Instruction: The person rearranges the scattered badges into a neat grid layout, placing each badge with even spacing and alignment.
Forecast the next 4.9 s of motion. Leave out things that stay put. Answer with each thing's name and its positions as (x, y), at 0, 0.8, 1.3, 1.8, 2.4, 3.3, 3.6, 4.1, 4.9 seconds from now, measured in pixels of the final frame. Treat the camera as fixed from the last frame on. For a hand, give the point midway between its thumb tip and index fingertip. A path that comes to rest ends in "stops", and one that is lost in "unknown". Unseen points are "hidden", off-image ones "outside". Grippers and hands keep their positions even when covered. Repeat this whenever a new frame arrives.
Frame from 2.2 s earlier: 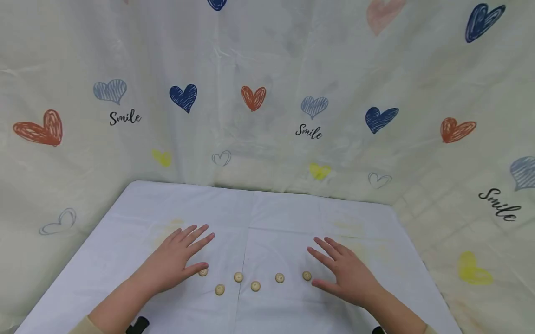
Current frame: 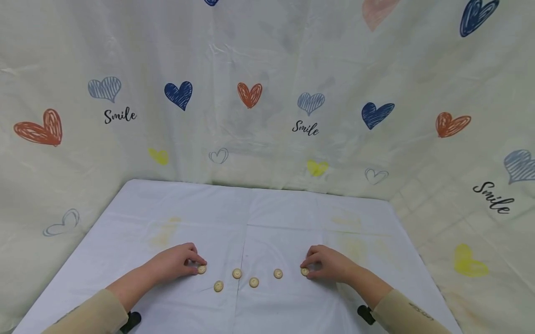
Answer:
small round tan badge: (304, 271) (297, 262) (275, 240) (262, 231) stops
right hand: (311, 274) (304, 264) (282, 242) (269, 234) (270, 232) (289, 266) (286, 273) stops

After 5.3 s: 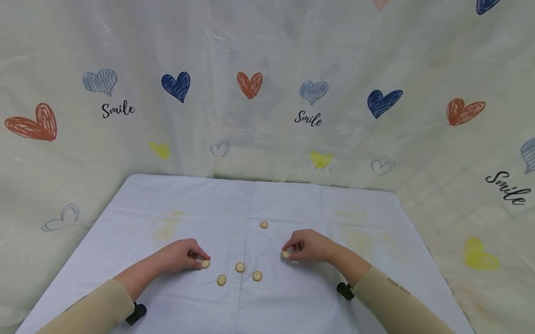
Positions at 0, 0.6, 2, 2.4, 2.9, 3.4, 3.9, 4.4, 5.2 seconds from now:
small round tan badge: (285, 253) (287, 228) stops
small round tan badge: (257, 276) (257, 276) (257, 276) (257, 276) (257, 276) (258, 277) (266, 262) (294, 242) (306, 229)
right hand: (293, 256) (294, 230) (280, 253) (268, 271) (264, 279) (265, 280) (273, 264) (301, 244) (313, 232)

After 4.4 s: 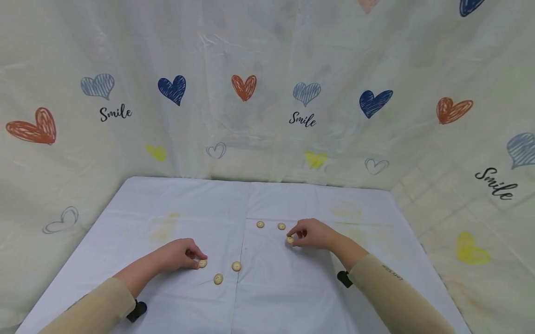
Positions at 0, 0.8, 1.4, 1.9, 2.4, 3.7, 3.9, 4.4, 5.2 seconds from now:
small round tan badge: (289, 240) (301, 228) stops
small round tan badge: (237, 266) (237, 266) (237, 266) (237, 266) (237, 266) (237, 267) (239, 264) (267, 247) (306, 240)
right hand: (296, 242) (309, 230) (301, 232) (274, 243) (254, 253) (243, 270) (246, 268) (274, 250) (313, 242)

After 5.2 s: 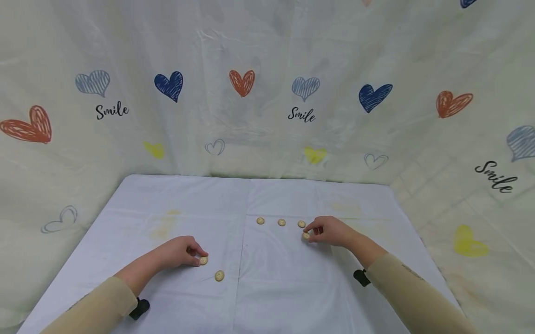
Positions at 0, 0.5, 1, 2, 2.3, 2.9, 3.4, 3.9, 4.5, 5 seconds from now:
small round tan badge: (219, 276) (219, 276) (219, 276) (219, 276) (219, 276) (218, 277) (221, 273) (247, 249) (285, 230) (281, 235)
right hand: (313, 238) (312, 238) (311, 236) (233, 265) (225, 276) (225, 280) (227, 275) (254, 253) (291, 233) (289, 238)

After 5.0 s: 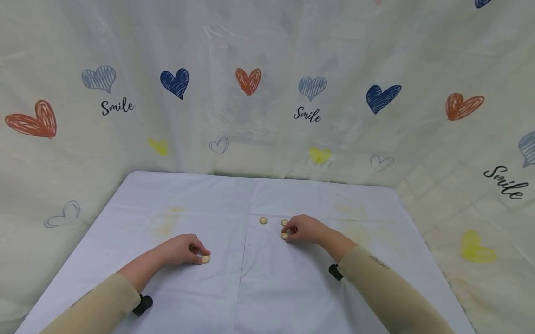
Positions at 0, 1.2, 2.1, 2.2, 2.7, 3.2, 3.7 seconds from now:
small round tan badge: (206, 259) (206, 259) (206, 259) (205, 261) (206, 260) (208, 256) (230, 241)
left hand: (211, 260) (211, 260) (212, 262) (211, 263) (211, 262) (214, 259) (238, 244)
right hand: (292, 239) (315, 237) stops

